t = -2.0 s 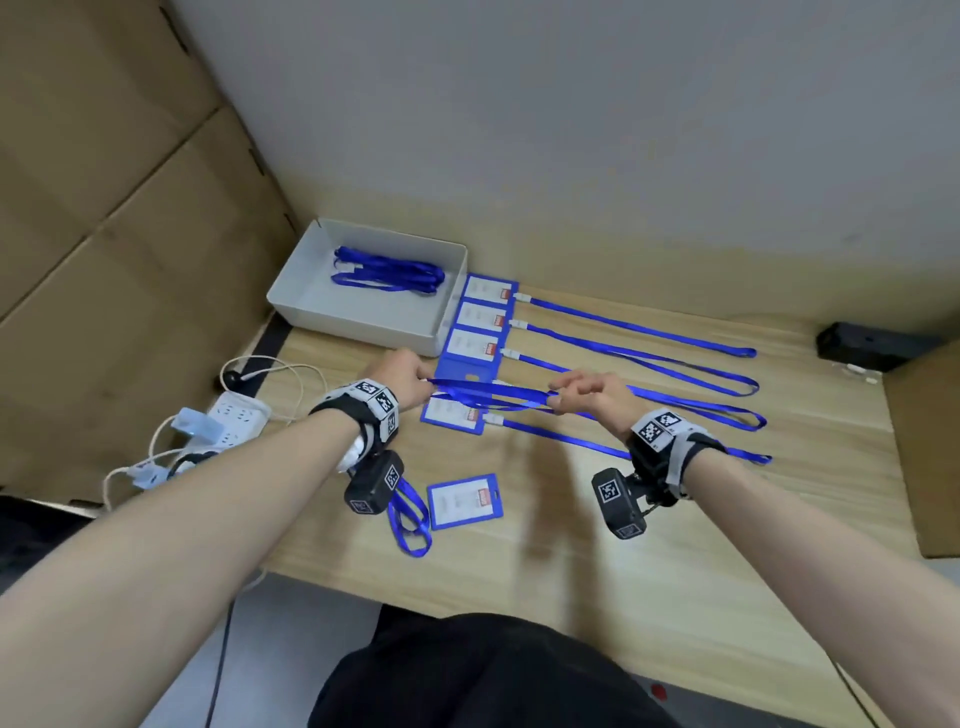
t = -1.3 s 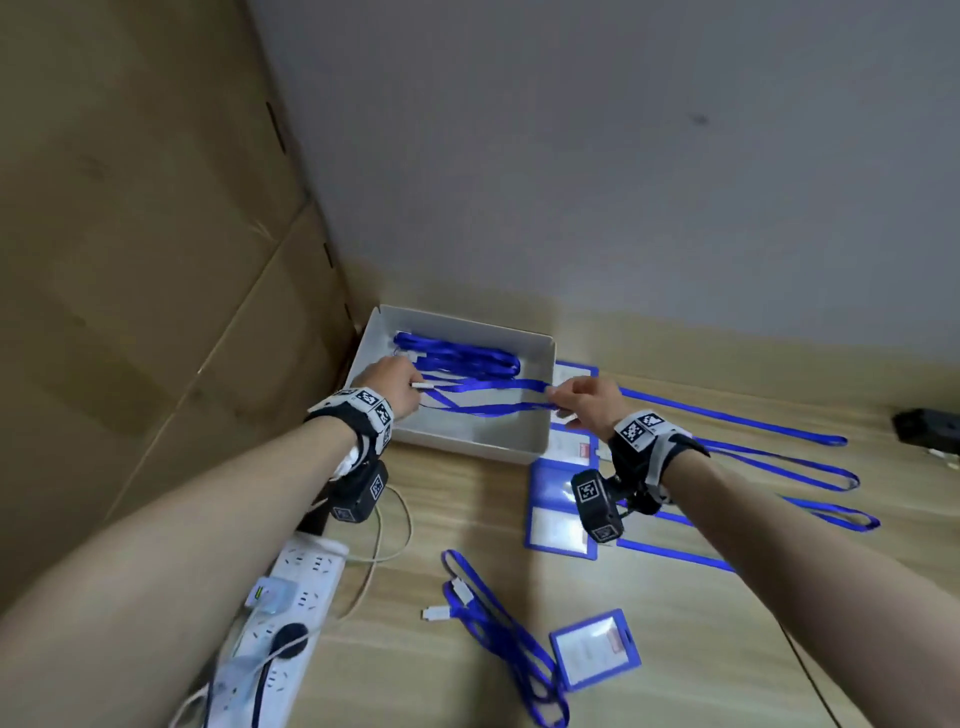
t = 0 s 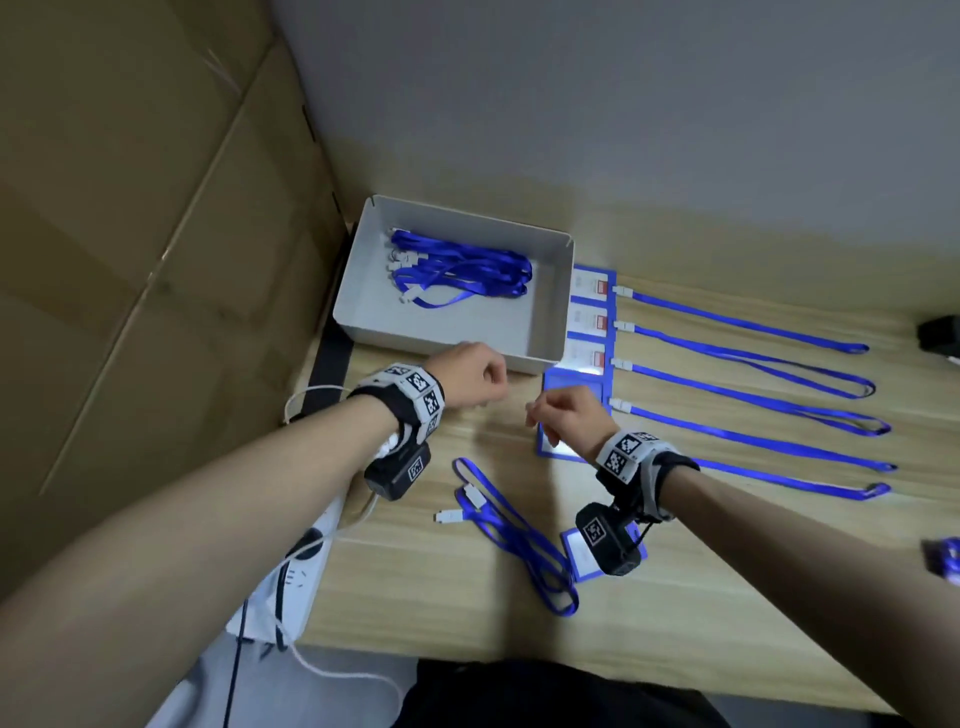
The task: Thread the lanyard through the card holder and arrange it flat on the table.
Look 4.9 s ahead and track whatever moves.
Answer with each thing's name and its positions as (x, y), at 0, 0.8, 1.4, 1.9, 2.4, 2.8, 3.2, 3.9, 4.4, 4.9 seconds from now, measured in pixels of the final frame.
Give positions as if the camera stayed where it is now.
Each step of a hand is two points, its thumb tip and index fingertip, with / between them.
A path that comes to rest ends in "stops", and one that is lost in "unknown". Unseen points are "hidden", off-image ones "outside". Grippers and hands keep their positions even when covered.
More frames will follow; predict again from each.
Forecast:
blue lanyard: (513, 531) (500, 519) (559, 457) (671, 475) (754, 514) (767, 526) (777, 537) (610, 476) (663, 460) (677, 451)
blue lanyard: (518, 546) (518, 546) (518, 546) (518, 546) (518, 546) (615, 526) (616, 511) (549, 538) (547, 555) (547, 555)
blue card holder: (588, 552) (588, 552) (588, 552) (588, 552) (593, 549) (597, 547) (601, 545) (600, 536) stops
left hand: (506, 393)/(499, 397) (478, 498)/(475, 501) (521, 454)/(516, 463) (640, 485)/(634, 499) (693, 529)/(693, 538) (650, 574)/(649, 534) (610, 538)/(611, 536) (502, 504)/(512, 486) (718, 492)/(697, 515) (739, 482)/(735, 485)
right hand: (532, 411)/(533, 432) (491, 510)/(496, 516) (605, 496)/(617, 537) (758, 531)/(763, 562) (846, 554)/(842, 569) (735, 556)/(723, 532) (664, 534)/(678, 537) (648, 516)/(655, 529) (718, 514)/(721, 514) (751, 497)/(751, 501)

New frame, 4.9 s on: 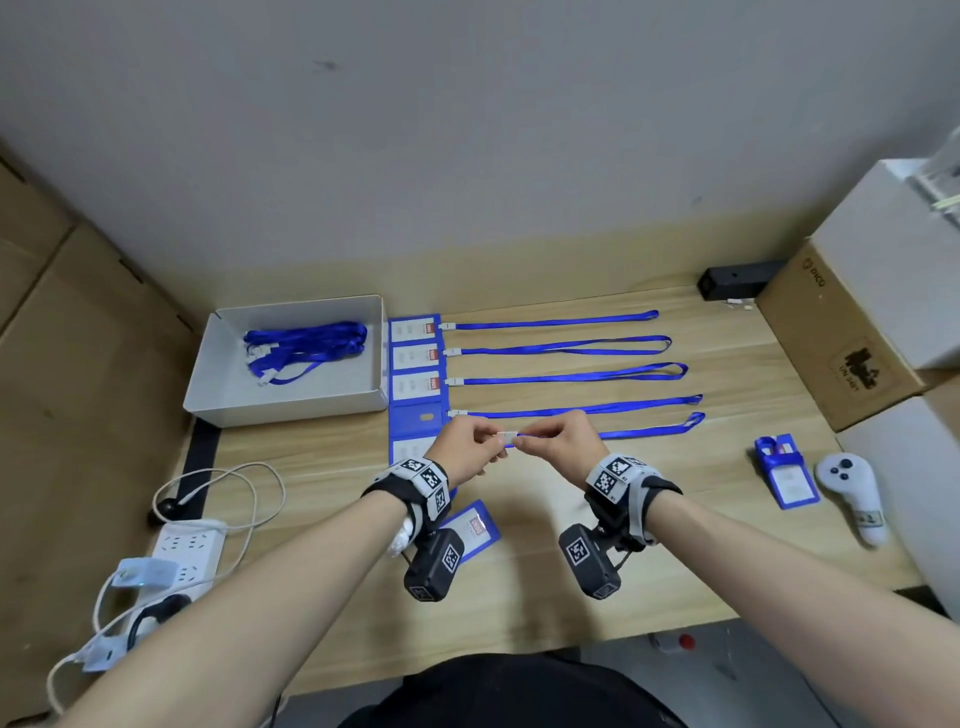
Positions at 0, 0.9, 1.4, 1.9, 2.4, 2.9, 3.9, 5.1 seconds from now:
blue lanyard: (513, 438) (520, 398) (542, 454) (587, 477) (576, 468) (533, 488) (535, 493) (568, 473)
blue card holder: (471, 530) (471, 530) (471, 530) (487, 548) (482, 510) (480, 496) (471, 485) (429, 498)
left hand: (505, 432)/(511, 438) (509, 394)/(517, 401) (497, 463)/(494, 458) (477, 547)/(472, 523) (473, 497)/(476, 488) (478, 479)/(480, 472) (466, 465)/(465, 458) (430, 552)/(437, 503)
right hand: (512, 440)/(514, 443) (515, 399)/(518, 404) (524, 459)/(535, 470) (522, 509)/(522, 515) (522, 487)/(519, 496) (522, 480)/(517, 486) (511, 473)/(497, 475) (468, 487)/(467, 491)

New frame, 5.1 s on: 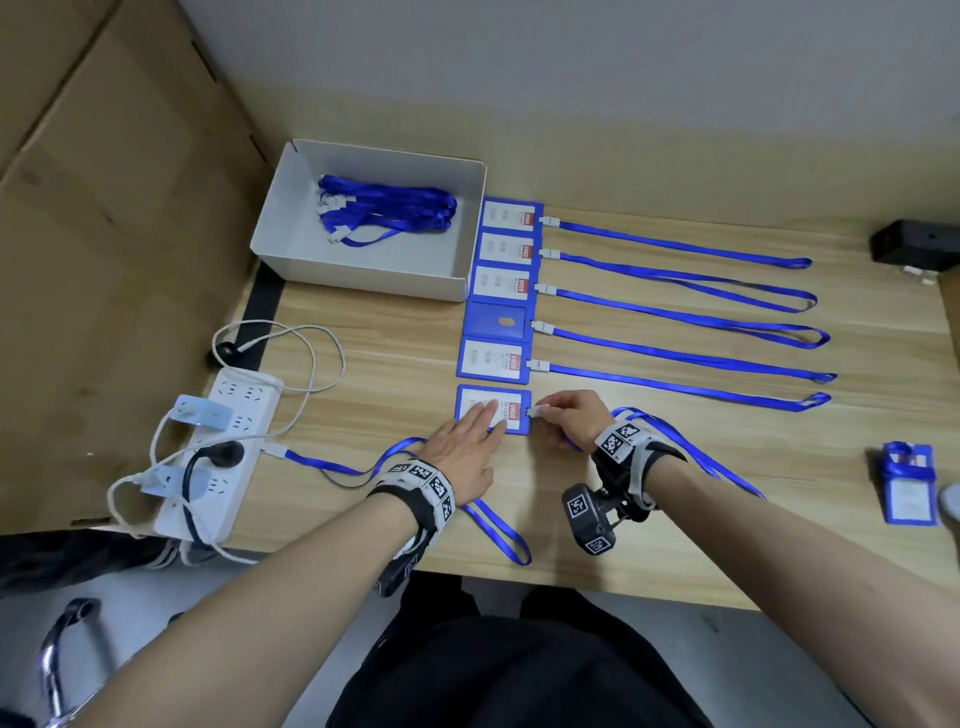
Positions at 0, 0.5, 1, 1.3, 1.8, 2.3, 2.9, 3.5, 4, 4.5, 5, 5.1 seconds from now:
blue lanyard: (660, 425) (613, 422) (677, 418) (666, 428) (677, 429) (582, 419) (614, 418) (629, 419) (669, 420) (645, 425) (624, 413) (626, 412)
left hand: (486, 465)/(501, 417) (484, 453)/(500, 414) (490, 448)/(501, 415) (491, 445)/(500, 418) (485, 445)/(497, 415) (487, 443)/(497, 414) (498, 434)/(494, 407) (600, 468)/(609, 415) (609, 465)/(614, 407) stops
right hand: (539, 409)/(537, 413) (613, 430)/(612, 431) (560, 414)/(561, 409) (539, 421)/(548, 417) (555, 404)/(555, 422) (588, 414)/(589, 423) (644, 427)/(641, 431) (650, 423)/(645, 418) (764, 433)/(758, 424) (689, 413)/(685, 421) (639, 419)/(654, 413) (641, 419)/(657, 415)

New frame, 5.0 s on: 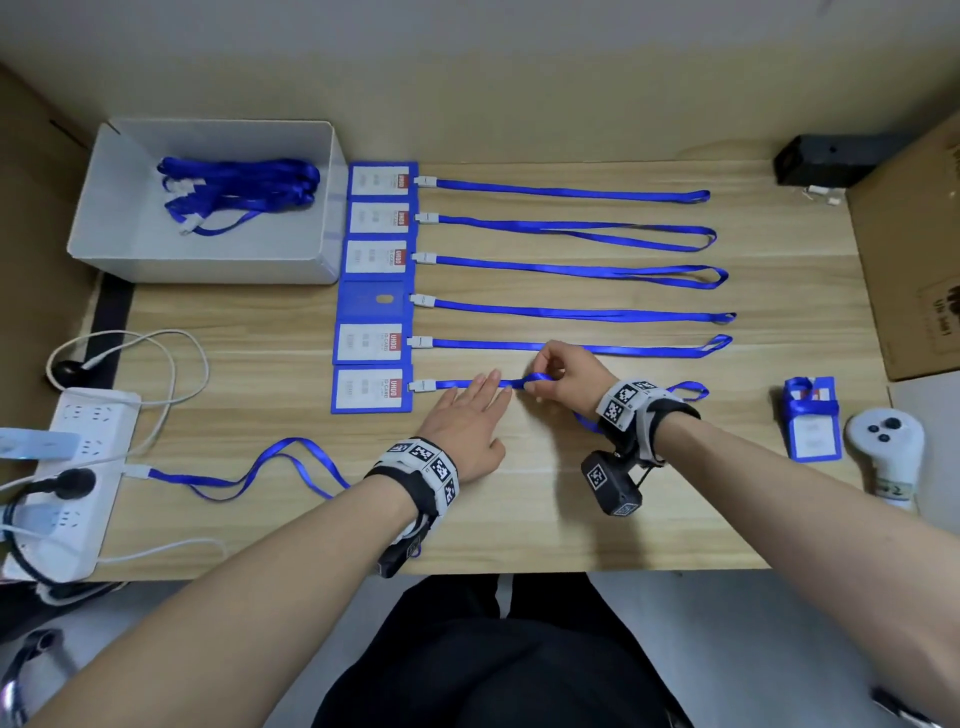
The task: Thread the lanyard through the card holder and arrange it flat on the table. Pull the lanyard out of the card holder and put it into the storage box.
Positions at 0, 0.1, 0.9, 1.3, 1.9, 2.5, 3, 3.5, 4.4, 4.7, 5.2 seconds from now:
blue lanyard: (537, 380) (538, 378) (564, 387) (566, 386) (584, 389) (541, 386) stops
blue card holder: (813, 422) (813, 422) (813, 422) (813, 422) (813, 422) (772, 457) (656, 424) (454, 328) (428, 311) (466, 298) (526, 334)
blue lanyard: (809, 402) (809, 402) (809, 402) (809, 402) (787, 419) (765, 436) (661, 380) (462, 290) (440, 273) (493, 258) (558, 301)
left hand: (498, 438)/(507, 384) (498, 439)/(507, 385) (486, 439)/(508, 380) (514, 431)/(521, 373) (613, 447)/(624, 391) (626, 444)/(628, 408) (655, 414)/(638, 429) (439, 295)/(440, 321) (399, 266)/(382, 290) (403, 303)/(413, 336) (516, 327)/(522, 322)
right hand: (527, 388)/(540, 380) (528, 388)/(542, 382) (693, 386)/(709, 415) (706, 389)/(721, 413) (759, 383)/(764, 379) (766, 446)/(755, 434) (655, 356)/(649, 356) (474, 295)/(484, 306) (443, 316)/(470, 307) (496, 303)/(520, 299) (557, 338)/(577, 311)

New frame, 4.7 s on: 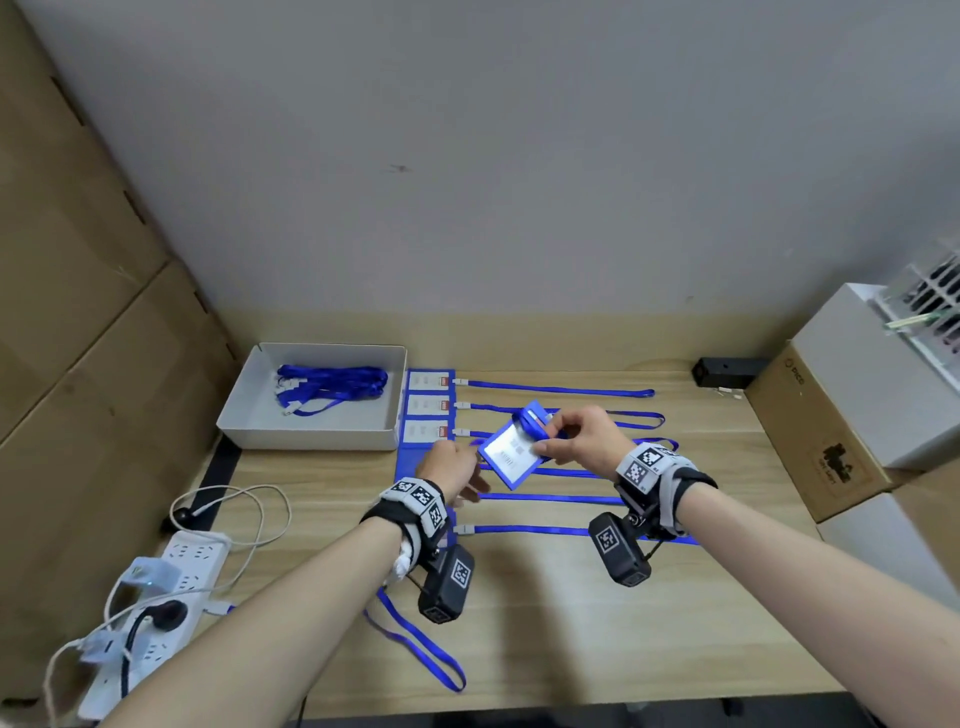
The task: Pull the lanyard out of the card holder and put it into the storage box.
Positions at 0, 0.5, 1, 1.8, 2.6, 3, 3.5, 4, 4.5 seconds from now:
blue card holder: (516, 447) (551, 470) (569, 531) (500, 627) (514, 636) (538, 639) (546, 606) (542, 595) (539, 589)
blue lanyard: (533, 423) (572, 448) (588, 508) (628, 602) (699, 594) (733, 592) (762, 600) (743, 591) (737, 590)
left hand: (475, 452)/(480, 474) (547, 465)/(549, 463) (558, 518)/(559, 522) (489, 616)/(494, 615) (510, 618)/(506, 610) (561, 605)/(558, 604) (577, 559)/(571, 572) (554, 559)/(564, 565) (572, 544)/(568, 553)
right hand: (536, 449)/(550, 446) (574, 469)/(583, 454) (613, 483)/(622, 497) (712, 596)/(719, 608) (557, 629)/(567, 625) (564, 581)/(574, 592) (582, 547)/(596, 567) (579, 544)/(582, 555) (574, 539)/(581, 556)

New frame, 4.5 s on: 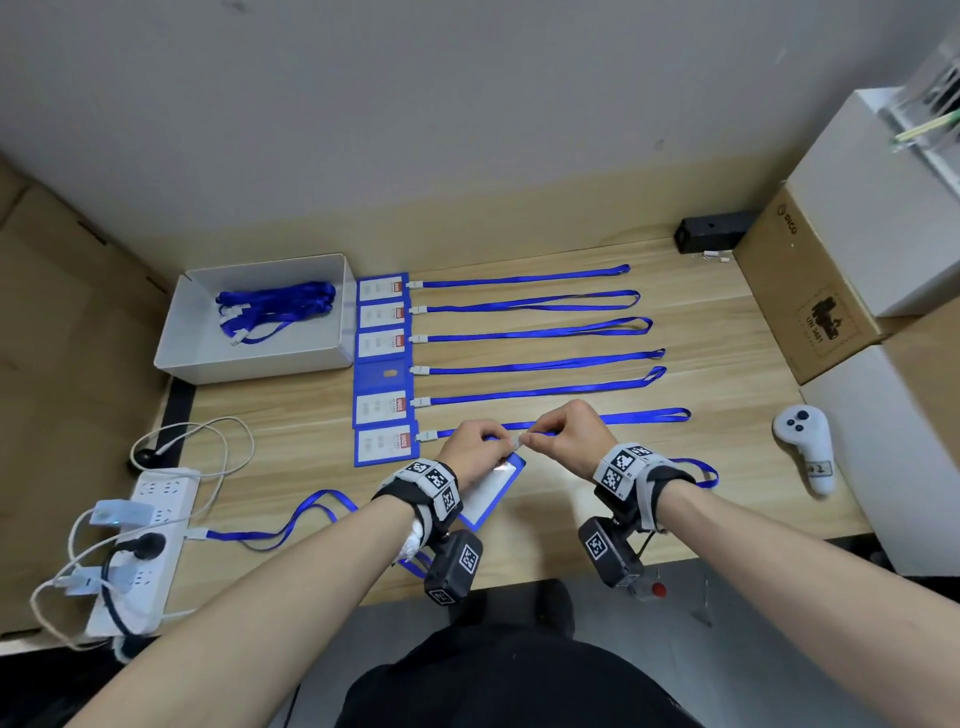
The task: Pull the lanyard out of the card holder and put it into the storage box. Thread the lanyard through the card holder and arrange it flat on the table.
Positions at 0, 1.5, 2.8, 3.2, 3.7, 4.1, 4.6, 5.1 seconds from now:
blue card holder: (490, 486) (443, 492) stops
blue lanyard: (690, 467) (484, 417) (564, 464) (569, 484) (518, 462) (384, 409) (268, 326) (273, 327)
left hand: (521, 441)/(516, 450) (471, 414)/(477, 423) (520, 475)/(510, 449) (503, 491)/(502, 494) (447, 448)/(444, 453) (315, 410)/(304, 421) (204, 338)/(202, 344) (222, 336)/(218, 336)
right hand: (522, 436)/(530, 451) (490, 416)/(496, 430) (601, 470)/(609, 481) (595, 474)/(609, 483) (560, 476)/(581, 478) (437, 415)/(444, 409) (325, 324)/(322, 318) (316, 307)/(317, 312)

